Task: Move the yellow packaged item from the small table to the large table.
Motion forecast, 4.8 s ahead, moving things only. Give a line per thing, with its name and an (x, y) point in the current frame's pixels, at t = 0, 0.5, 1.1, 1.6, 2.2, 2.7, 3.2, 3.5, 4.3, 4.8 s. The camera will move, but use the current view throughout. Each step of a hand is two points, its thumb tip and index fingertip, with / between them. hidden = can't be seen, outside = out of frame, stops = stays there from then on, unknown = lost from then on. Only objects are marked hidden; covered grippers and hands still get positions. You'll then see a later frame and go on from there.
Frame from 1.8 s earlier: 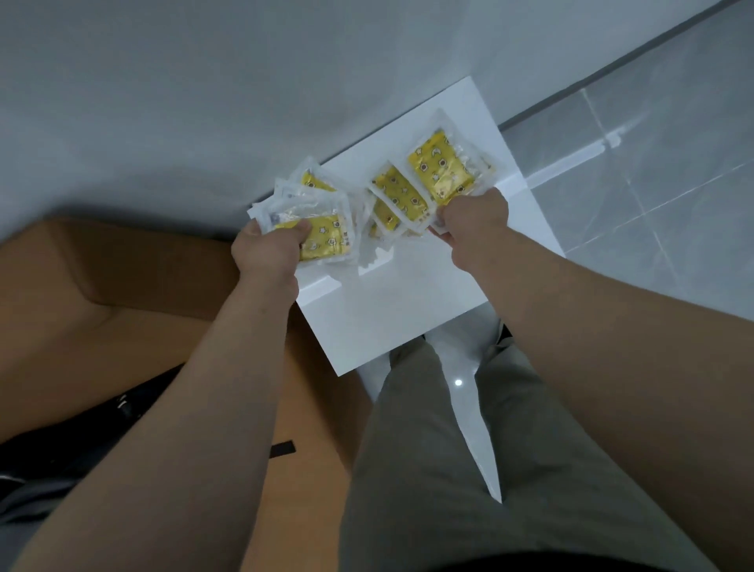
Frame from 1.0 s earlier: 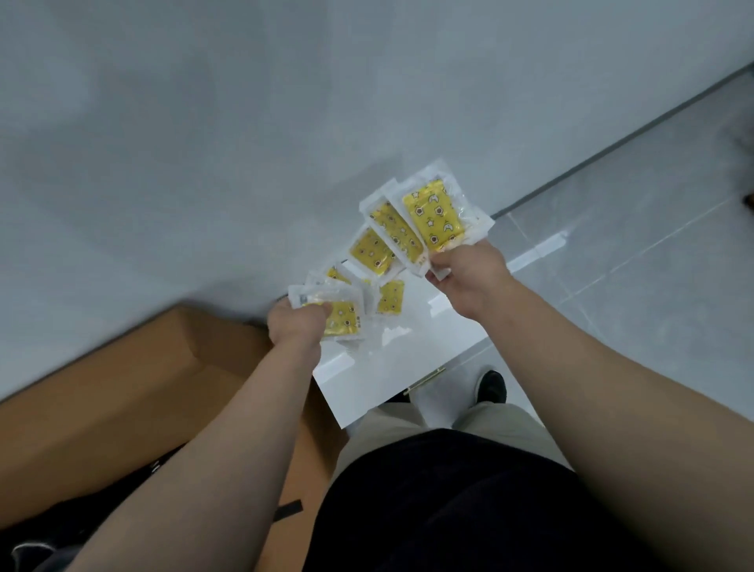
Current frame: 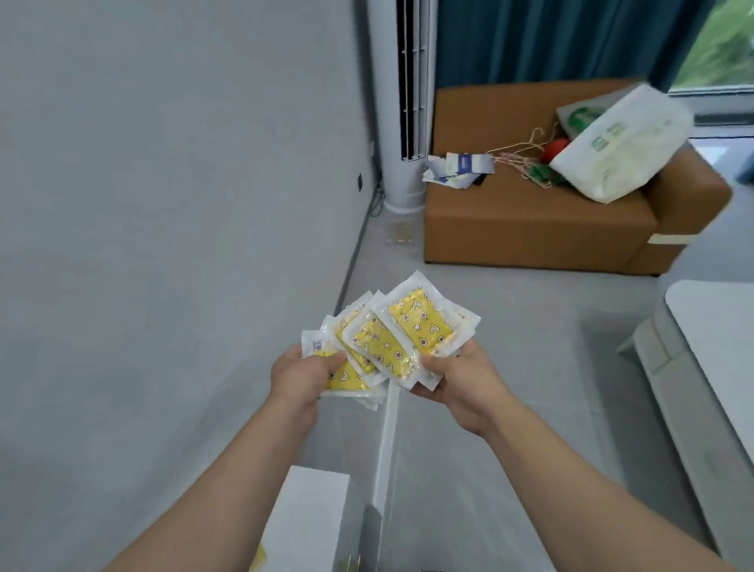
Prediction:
bunch of yellow packets: (342, 370) (600, 333) outside outside outside outside outside stops
fanned bunch of yellow packets: (406, 330) (680, 315) outside outside outside outside outside outside stops
left hand: (346, 359)/(334, 344) (625, 324)/(613, 305) outside outside outside outside outside outside outside (724, 304)/(717, 304)
right hand: (419, 361)/(425, 325) (711, 348)/(728, 311) outside outside outside outside outside outside outside outside

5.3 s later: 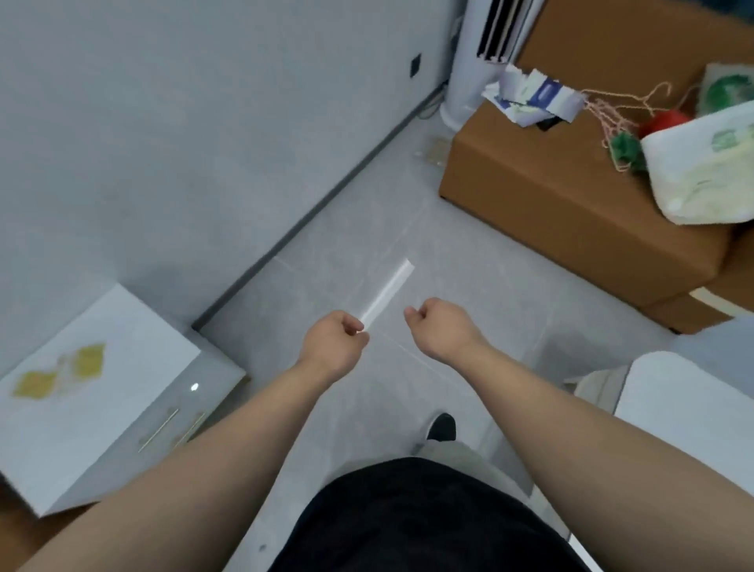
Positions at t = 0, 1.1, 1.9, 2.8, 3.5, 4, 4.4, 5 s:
yellow packet: (35, 384) (35, 384) (17, 399) outside (35, 278) (194, 390) outside outside
small stack of yellow packets: (87, 361) (87, 361) (70, 382) (50, 377) (98, 303) (211, 525) outside outside
left hand: (364, 332)/(359, 328) (13, 387)/(11, 389) (8, 414)/outside outside outside (151, 380)/(163, 374) outside outside
right hand: (410, 304)/(422, 325) (69, 322)/(82, 325) (63, 371)/(71, 350) (38, 373)/(45, 363) (61, 283)/(88, 284) (190, 539)/(207, 536) outside outside

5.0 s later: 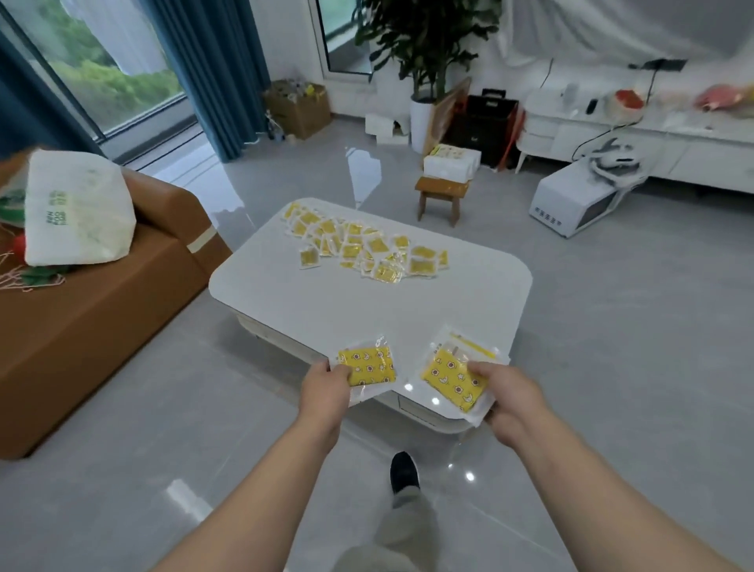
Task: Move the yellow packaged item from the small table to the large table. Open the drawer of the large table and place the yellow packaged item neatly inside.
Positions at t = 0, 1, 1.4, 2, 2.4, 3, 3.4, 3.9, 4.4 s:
yellow packet: (366, 366) (429, 250) (432, 263) (433, 278) stops
small stack of yellow packets: (456, 375) (475, 249) (451, 252) (448, 264) stops
left hand: (345, 374)/(351, 374) (428, 258)/(427, 255) (438, 271)/(434, 268) (464, 264)/(452, 271) (500, 208)/(488, 210) (463, 158)/(456, 157) (419, 146)/(416, 147) (408, 167)/(406, 167) (405, 225)/(407, 237)
right hand: (460, 370)/(465, 368) (480, 244)/(484, 242) (455, 246)/(462, 245) (471, 233)/(470, 238) (498, 175)/(502, 173) (449, 130)/(449, 132) (405, 124)/(404, 127) (392, 169)/(392, 176) (399, 224)/(398, 232)

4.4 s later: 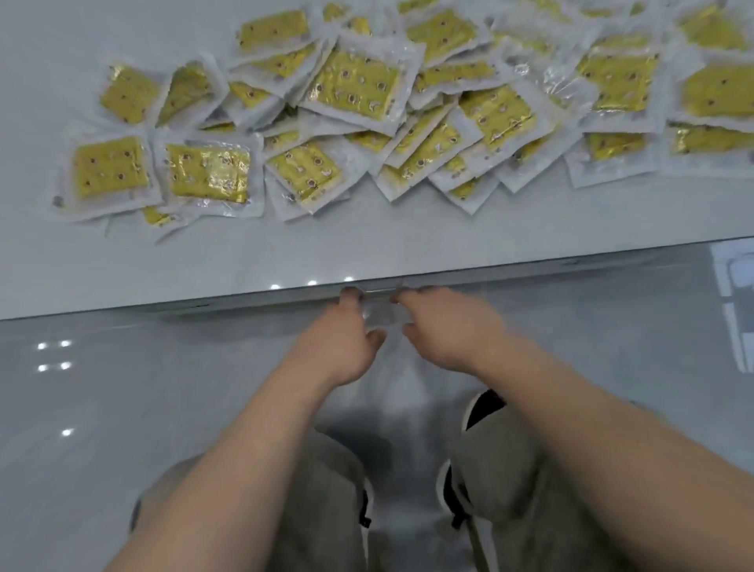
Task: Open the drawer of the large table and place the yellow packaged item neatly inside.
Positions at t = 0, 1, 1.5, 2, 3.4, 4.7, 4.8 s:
white drawer with handle: (379, 292) (385, 297) (388, 350) (388, 377) (396, 431) stops
yellow packet: (207, 172) (207, 172) (207, 172) (207, 172) (207, 172) (273, 268) (273, 276)
yellow packet: (306, 170) (306, 170) (306, 170) (306, 170) (306, 170) (337, 229) (353, 240)
left hand: (383, 330)/(358, 299) (368, 347)/(373, 294) (352, 312)/(346, 310) (345, 322)/(337, 332) (345, 354)/(327, 359) (280, 302)/(272, 281) (279, 309)/(272, 290)
right hand: (408, 320)/(395, 299) (426, 335)/(394, 298) (434, 312)/(428, 309) (411, 320)/(423, 326) (407, 350)/(419, 352) (342, 302)/(353, 276) (344, 299)/(358, 279)

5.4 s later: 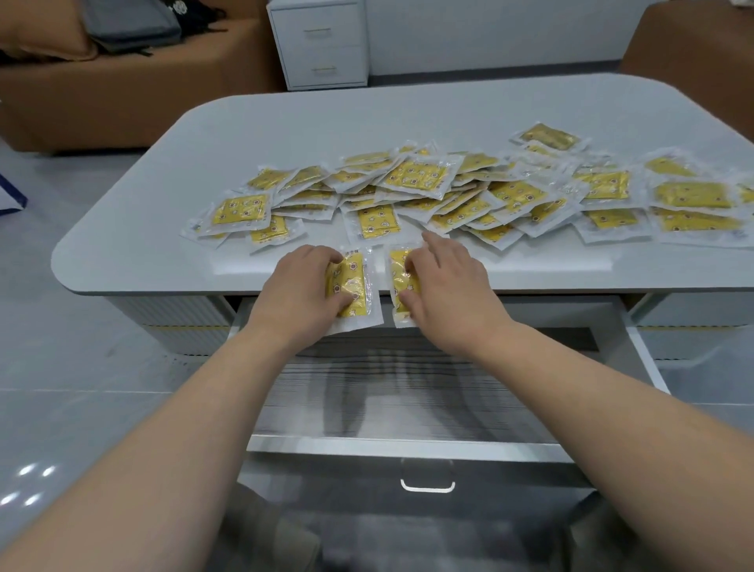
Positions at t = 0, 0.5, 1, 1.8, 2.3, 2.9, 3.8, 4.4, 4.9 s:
yellow packet: (349, 287) (352, 286) (334, 302) (286, 390) (266, 403) (256, 412) stops
yellow packet: (405, 281) (410, 281) (407, 292) (390, 367) (377, 371) (362, 375) (292, 403) (299, 407) (289, 408)
left hand: (352, 292)/(341, 254) (356, 291)/(347, 239) (337, 284)/(320, 281) (283, 389)/(265, 379) (242, 383)/(252, 380) (340, 369)/(339, 332) (293, 385)/(292, 359) (306, 421)/(283, 402) (365, 306)/(337, 326)
right hand: (403, 289)/(410, 262) (402, 293)/(417, 232) (400, 301)/(412, 282) (397, 358)/(400, 354) (391, 353)/(385, 347) (368, 359)/(371, 343) (367, 351)/(369, 340) (368, 339)/(370, 338) (394, 282)/(391, 290)

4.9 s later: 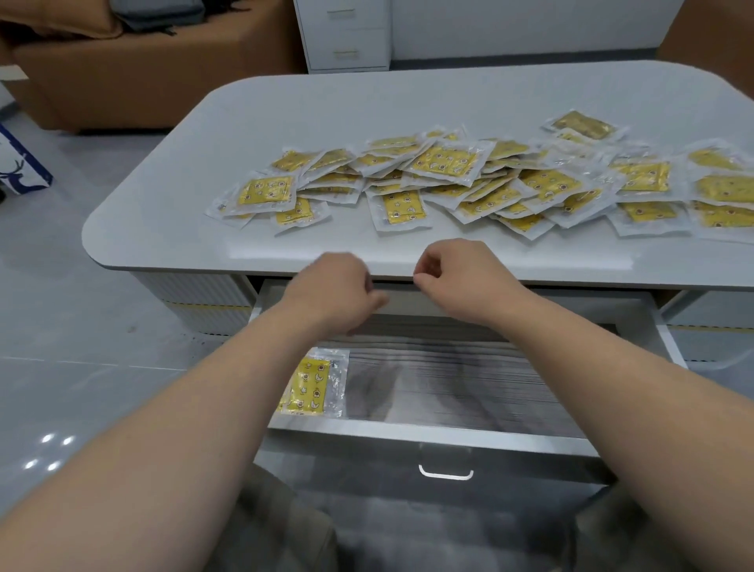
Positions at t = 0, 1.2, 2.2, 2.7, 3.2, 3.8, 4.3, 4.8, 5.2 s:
yellow packet: (402, 208) (393, 257) (396, 266) (393, 272) (370, 311) (341, 379) (333, 386) (327, 389) (327, 389)
yellow packet: (490, 202) (462, 243) (459, 257) (461, 258) (458, 279) (425, 347) (417, 349) (405, 355) (358, 378)
left hand: (390, 291)/(362, 310) (393, 256)/(382, 247) (400, 261)/(373, 241) (401, 261)/(366, 257) (377, 297)/(363, 296) (338, 371)/(318, 363) (323, 380)/(319, 350) (402, 334)/(396, 319) (360, 356)/(357, 348)
right hand: (421, 268)/(417, 276) (450, 260)/(450, 259) (461, 263)/(457, 214) (457, 266)/(470, 219) (437, 274)/(461, 248) (419, 341)/(420, 316) (422, 338)/(417, 325) (409, 343)/(411, 331) (411, 319)/(415, 309)

